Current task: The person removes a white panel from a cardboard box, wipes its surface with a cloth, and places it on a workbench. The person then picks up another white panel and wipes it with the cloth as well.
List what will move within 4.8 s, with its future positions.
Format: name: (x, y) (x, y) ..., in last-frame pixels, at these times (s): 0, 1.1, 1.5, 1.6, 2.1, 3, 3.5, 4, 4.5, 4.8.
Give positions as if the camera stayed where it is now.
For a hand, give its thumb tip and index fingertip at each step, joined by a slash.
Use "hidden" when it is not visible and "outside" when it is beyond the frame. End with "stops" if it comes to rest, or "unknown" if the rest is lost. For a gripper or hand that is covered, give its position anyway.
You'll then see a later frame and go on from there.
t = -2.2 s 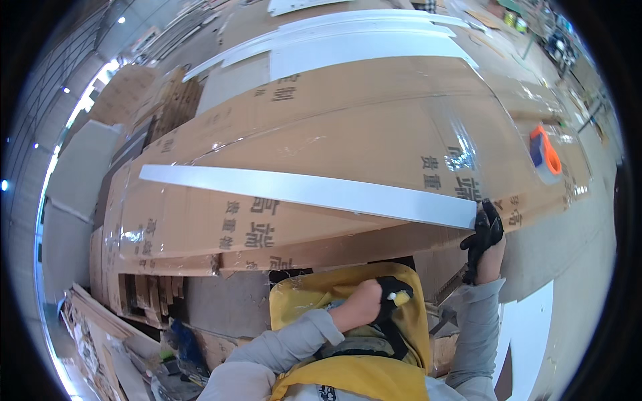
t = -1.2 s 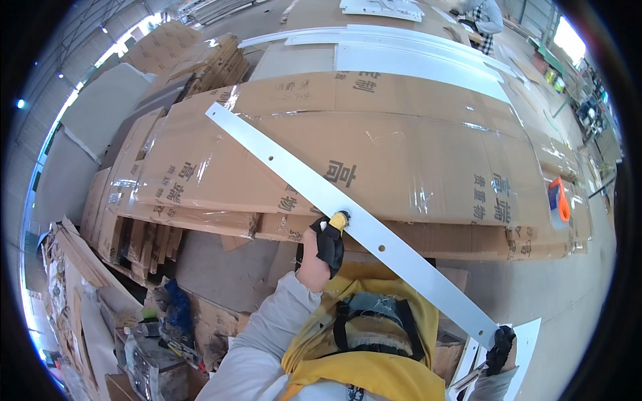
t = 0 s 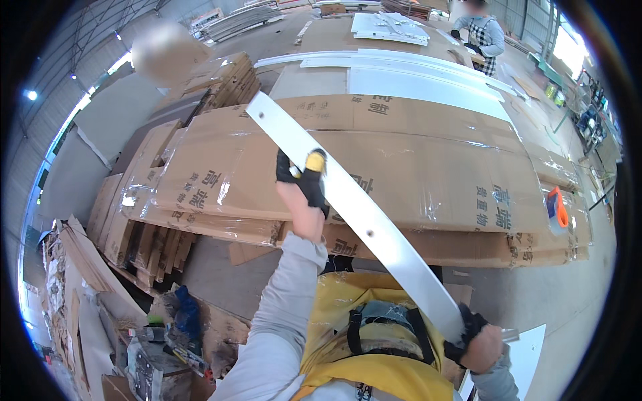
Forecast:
long narrow white panel: (356, 209) (480, 381) hidden hidden hidden hidden hidden hidden hidden hidden
long-bladed knife: (505, 336) (485, 367) (480, 374) (465, 366) (499, 317) (489, 291) (488, 307) (443, 305) (501, 295) (464, 289)
left hand: (319, 157)/(299, 144) (447, 273)/(459, 263) (322, 144)/(328, 131) (342, 143)/(348, 135) (464, 268)/(466, 266) (336, 268)/(337, 261) (250, 276)/(248, 275) (308, 283)/(311, 269) (276, 280)/(271, 278) (333, 269)/(339, 252)
right hand: (450, 347)/(464, 316) outside (511, 335)/(500, 331) (492, 325)/(481, 323) (498, 323)/(489, 320) (469, 292)/(471, 280) (471, 303)/(474, 289) (437, 313)/(434, 303) (481, 304)/(480, 289) (462, 299)/(459, 285)

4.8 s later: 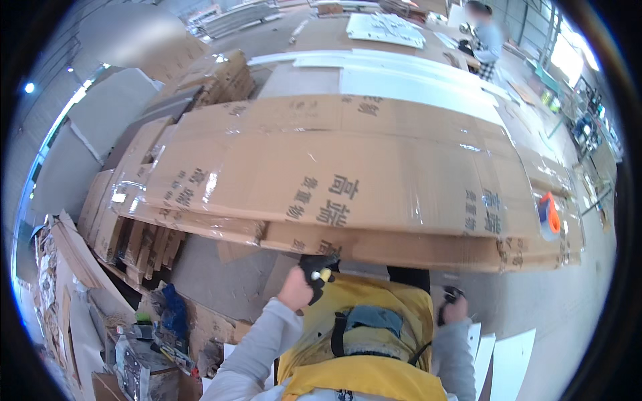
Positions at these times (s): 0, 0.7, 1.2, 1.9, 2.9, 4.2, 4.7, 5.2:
long-bladed knife: (450, 295) (527, 330) (506, 341) (501, 235) (471, 189) (484, 203) (472, 201) (468, 198)
left hand: (316, 271)/(323, 255) (473, 312)/(483, 313) (405, 155)/(405, 148) (341, 265)/(350, 254) (328, 208)/(327, 193) (354, 229)/(354, 215) (338, 226)/(340, 213) (387, 212)/(387, 197)
right hand: (449, 305)/(446, 290) (515, 319)/(511, 303) (487, 336)/(490, 324) (490, 242)/(491, 233) (469, 203)/(475, 202) (477, 218)/(481, 220) (466, 217)/(472, 215) (464, 211)/(469, 212)

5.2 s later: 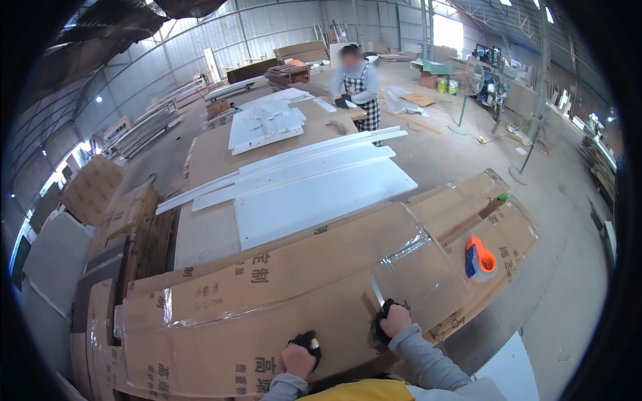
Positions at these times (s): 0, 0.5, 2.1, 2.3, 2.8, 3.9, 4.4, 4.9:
long-bladed knife: (382, 302) (386, 297) (343, 312) (301, 343) (279, 325) (281, 318) (264, 332) outside
left hand: (312, 349)/(307, 338) (311, 347)/(309, 336) (349, 346)/(340, 329) (318, 361)/(311, 345) (211, 366)/(205, 358) (217, 357)/(216, 356) (208, 372)/(204, 371) (188, 366)/(185, 360)
right hand: (381, 317)/(388, 312) (383, 308)/(387, 308) (341, 327)/(334, 330) (299, 356)/(297, 356) (281, 325)/(276, 323) (288, 327)/(285, 322) (258, 338)/(260, 336) outside

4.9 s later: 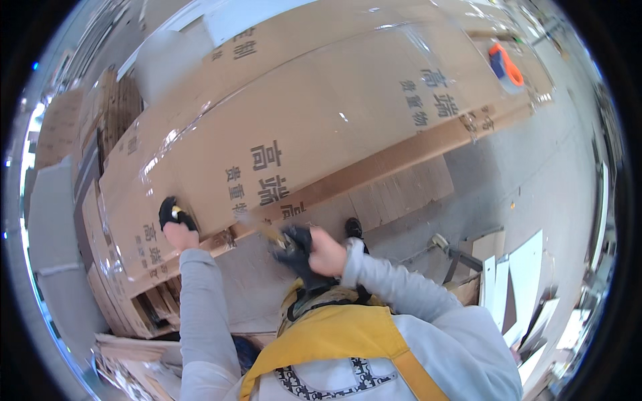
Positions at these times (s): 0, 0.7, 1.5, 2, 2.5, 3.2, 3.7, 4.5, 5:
long-bladed knife: (276, 237) hidden hidden (489, 226) (467, 225) (535, 159) (522, 129) (115, 279) (118, 322)
left hand: (180, 220)/(175, 214) (184, 201)/(179, 198) (201, 189)/(194, 189) (507, 117)/(522, 114) (494, 99)/(501, 93) (519, 117)/(528, 107) unknown
right hand: (285, 252)/(281, 245) (365, 313)/(369, 308) (423, 249)/(425, 246) (480, 225)/(480, 227) (465, 222)/(463, 226) (529, 157)/(526, 153) (506, 133)/(484, 112) (120, 290)/(120, 287) (125, 328)/(127, 328)

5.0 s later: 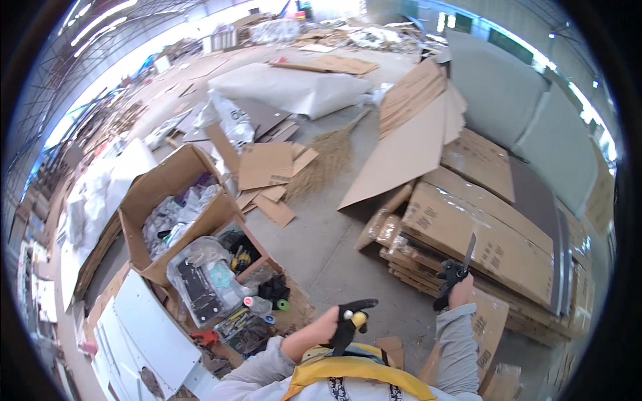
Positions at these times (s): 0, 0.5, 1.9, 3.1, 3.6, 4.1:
long-bladed knife: (465, 267) (439, 199) (411, 192) hidden hidden hidden
large folded cardboard sheet: (401, 155) (401, 155) (392, 181) outside hidden hidden
left hand: (356, 328)/(372, 303) (322, 258)/(323, 239) (433, 136)/(448, 132) (578, 262)/(586, 264) unknown
right hand: (451, 267)/(448, 263) (437, 198)/(439, 203) (403, 187)/(406, 200) unknown

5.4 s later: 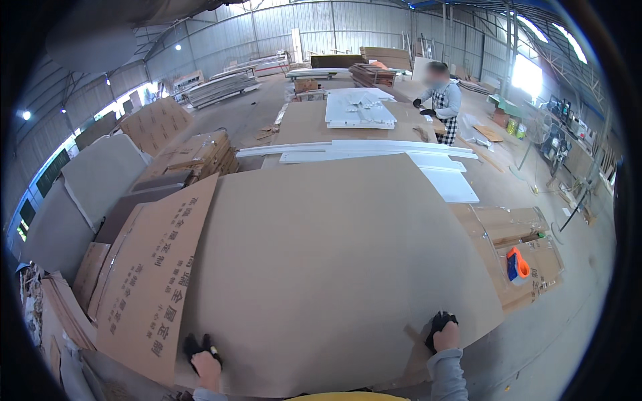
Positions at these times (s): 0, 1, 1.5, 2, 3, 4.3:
long-bladed knife: (440, 317) (468, 261) (419, 297) (497, 209) (490, 187) hidden
large folded cardboard sheet: (296, 271) (319, 265) (319, 266) (311, 290) (351, 297) (366, 227)
left hand: (215, 359)/(209, 356) (229, 390)/(216, 384) (366, 343)/(363, 333) outside (382, 373)/(372, 369) (398, 273)/(391, 257)
right hand: (442, 329)/(442, 325) (473, 269)/(474, 266) (422, 304)/(421, 280) (482, 221)/(474, 209) (479, 196)/(469, 193) (488, 210)/(488, 211)

